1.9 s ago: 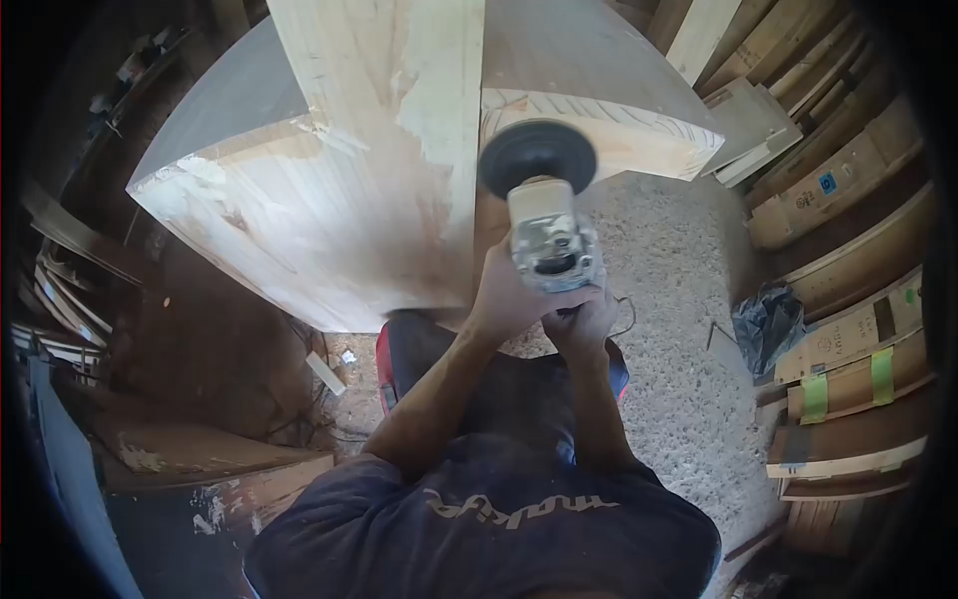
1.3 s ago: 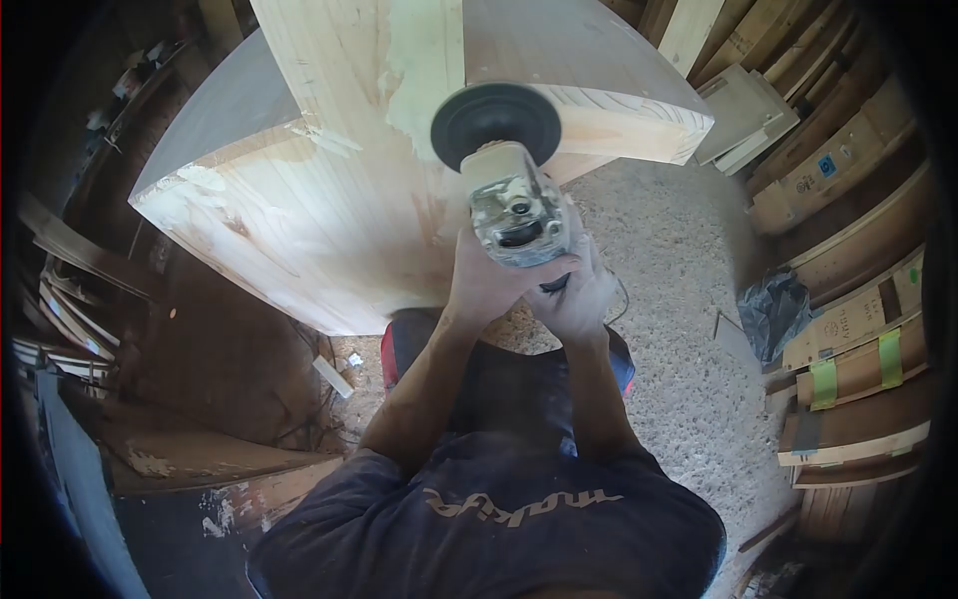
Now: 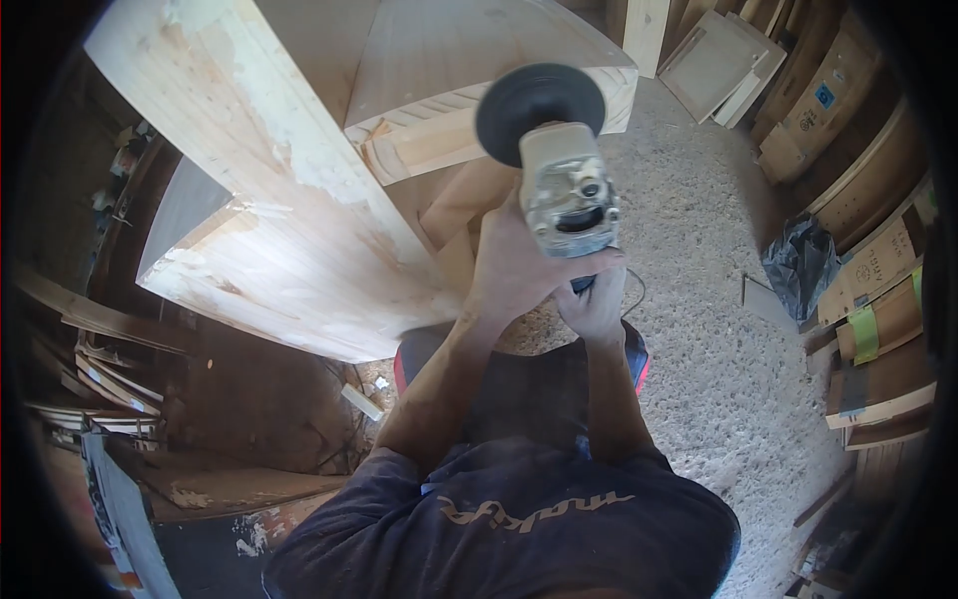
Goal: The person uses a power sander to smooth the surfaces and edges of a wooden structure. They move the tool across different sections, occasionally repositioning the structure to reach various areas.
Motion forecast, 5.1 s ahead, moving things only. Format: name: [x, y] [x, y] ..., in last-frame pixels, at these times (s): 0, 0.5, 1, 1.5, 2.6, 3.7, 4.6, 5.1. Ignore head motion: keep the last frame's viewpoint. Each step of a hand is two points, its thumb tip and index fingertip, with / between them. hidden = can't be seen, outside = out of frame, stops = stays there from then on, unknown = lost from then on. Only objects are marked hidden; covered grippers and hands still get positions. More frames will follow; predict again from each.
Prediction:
angle grinder with sanding disc: [563, 180] [606, 197] [448, 222] [621, 184] [629, 185] [534, 225] [501, 250] [509, 231]
left hand: [614, 261]/[576, 197] [632, 275]/[584, 211] [516, 282]/[484, 223] [660, 265]/[618, 203] [668, 258]/[624, 198] [573, 280]/[543, 236] [551, 295]/[519, 250] [553, 287]/[525, 242]
right hand: [548, 274]/[576, 221] [566, 266]/[599, 241] [482, 303]/[501, 217] [581, 267]/[618, 239] [586, 256]/[619, 239] [541, 280]/[553, 232] [534, 282]/[536, 237] [520, 268]/[536, 226]

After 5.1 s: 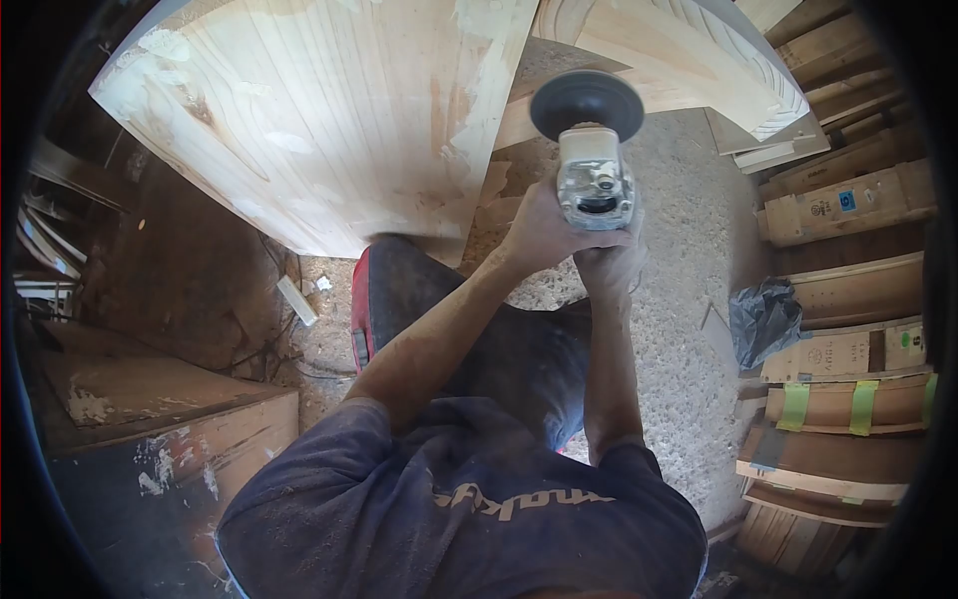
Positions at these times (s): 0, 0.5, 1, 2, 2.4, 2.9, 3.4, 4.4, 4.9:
angle grinder with sanding disc: [591, 165] [557, 177] [557, 189] [590, 155] [653, 169] [643, 232] [575, 235] hidden hidden
black power cord: [641, 279] [641, 279] [641, 279] [641, 279] [641, 279] [641, 279] [641, 279] [693, 379] [725, 462]
left hand: [622, 245]/[605, 184] [599, 251]/[579, 191] [601, 254]/[580, 192] [644, 230]/[627, 183] [675, 240]/[665, 192] [643, 292]/[614, 247] [521, 328]/[510, 286] outside outside/[209, 598]
right hand: [580, 209]/[620, 174] [563, 222]/[598, 184] [572, 228]/[605, 189] [599, 215]/[649, 165] [631, 212]/[684, 185] [594, 267]/[620, 246] [531, 288]/[566, 252] unknown

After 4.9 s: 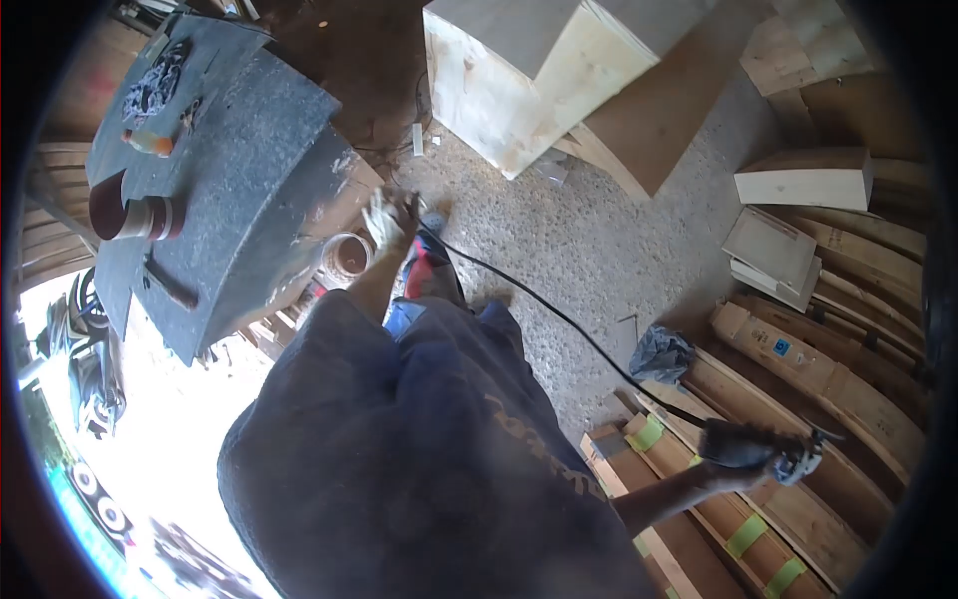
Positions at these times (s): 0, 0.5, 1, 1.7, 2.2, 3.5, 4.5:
angle grinder with sanding disc: [763, 449] [798, 500] [859, 348] [857, 198] [844, 157] [828, 58] [780, 23]
black power cord: [557, 311] [578, 295] [694, 144] [761, 111] [761, 63] [772, 5] [752, 24]
left hand: [415, 198]/[400, 194] [394, 112]/[401, 132] unknown
right hand: [776, 459]/[781, 433] [808, 512]/[826, 503] [868, 354]/[872, 331] [871, 202]/[863, 182] [853, 156]/[846, 144] [833, 58]/[827, 53] [781, 21]/[777, 23]

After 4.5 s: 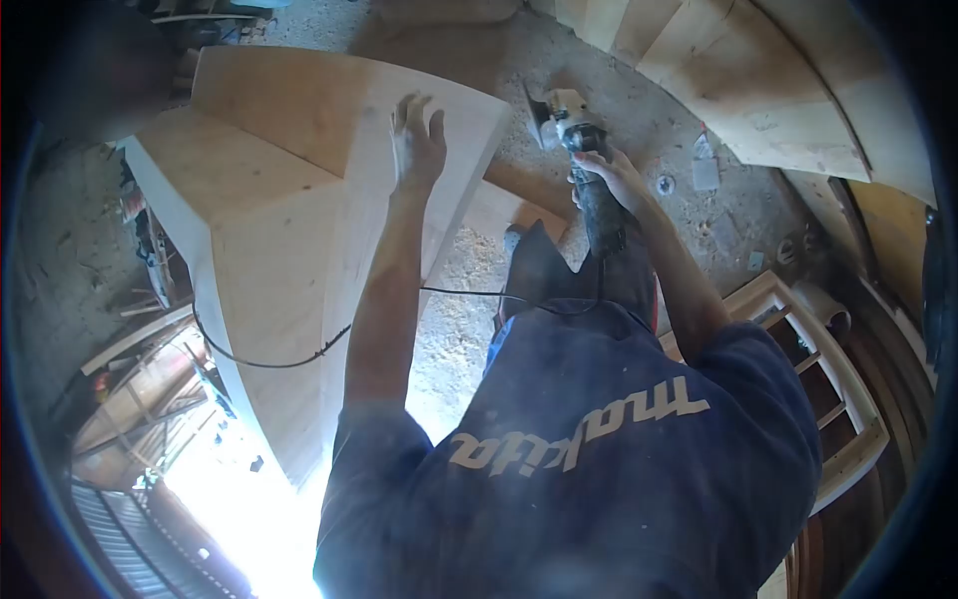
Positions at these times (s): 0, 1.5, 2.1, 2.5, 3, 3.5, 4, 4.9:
angle grinder with sanding disc: [587, 157] [587, 149] [586, 132] [584, 126] [585, 145] [580, 162] [577, 166] [578, 141]
left hand: [437, 113]/[431, 93] [455, 99]/[450, 81] [454, 99]/[449, 82] [454, 107]/[448, 79] [453, 106]/[448, 81] [455, 98]/[451, 81] [457, 96]/[449, 82] [452, 103]/[449, 80]
right hand: [577, 155]/[575, 156] [581, 156]/[580, 152] [582, 144]/[580, 141] [582, 138]/[581, 133] [576, 159]/[578, 155] [569, 166]/[570, 168] [566, 173]/[567, 177] [570, 145]/[573, 148]

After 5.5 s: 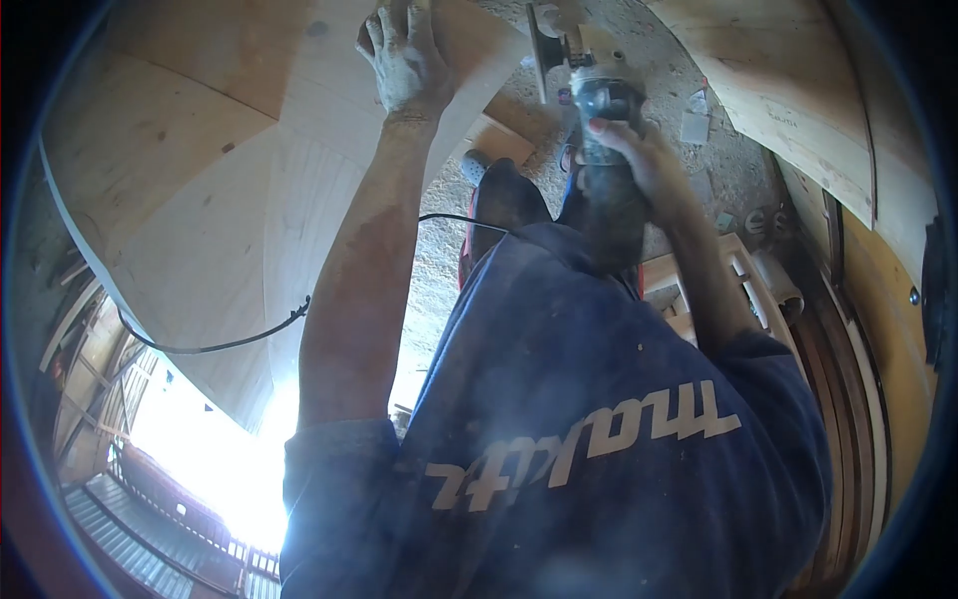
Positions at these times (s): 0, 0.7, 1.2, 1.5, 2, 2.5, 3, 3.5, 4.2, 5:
angle grinder with sanding disc: [606, 117] [611, 108] [634, 74] [594, 125] [589, 121] [624, 74] [611, 94] [580, 171] [733, 127] outside
left hand: [437, 18]/outside [439, 15]/outside [427, 19]/outside [435, 19]/outside [440, 15]/outside [436, 13]/outside [434, 12]/outside [438, 14]/outside [436, 41]/[427, 2] [455, 95]/[467, 80]
right hand: [593, 122]/[592, 125] [607, 100]/[595, 114] [618, 78]/[620, 85] [583, 113]/[572, 130] [586, 95]/[564, 119] [606, 58]/[602, 85] [592, 94]/[592, 117] [584, 144]/[552, 165] [743, 150]/[712, 144] outside

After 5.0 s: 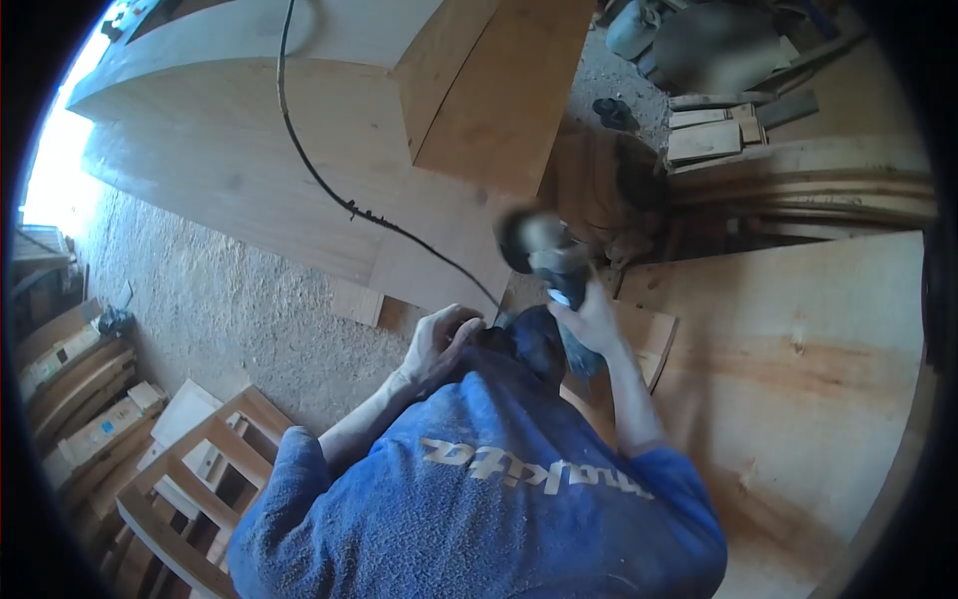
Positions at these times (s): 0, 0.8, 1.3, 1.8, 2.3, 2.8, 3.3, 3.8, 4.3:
angle grinder with sanding disc: [558, 270] [611, 161] [491, 203] [520, 124] [487, 150] [486, 132] [505, 71] [483, 145] [490, 100]
black power cord: [359, 213] [414, 192] [385, 330] [415, 263] [448, 210] stops
left hand: [477, 322]/[479, 319] [376, 181]/[376, 175] [381, 322]/[386, 314] [414, 253]/[418, 249] [438, 253]/[427, 269] [498, 119]/[519, 139] [518, 59]/[524, 81] [488, 124]/[483, 135] [502, 81]/[503, 101]
right hand: [552, 300]/[571, 263] [613, 175]/[604, 153] [525, 226]/[518, 190] [537, 139]/[527, 114] [520, 155]/[504, 131] [515, 144]/[500, 119] [527, 87]/[517, 70] [528, 146]/[491, 126] [537, 107]/[510, 90]

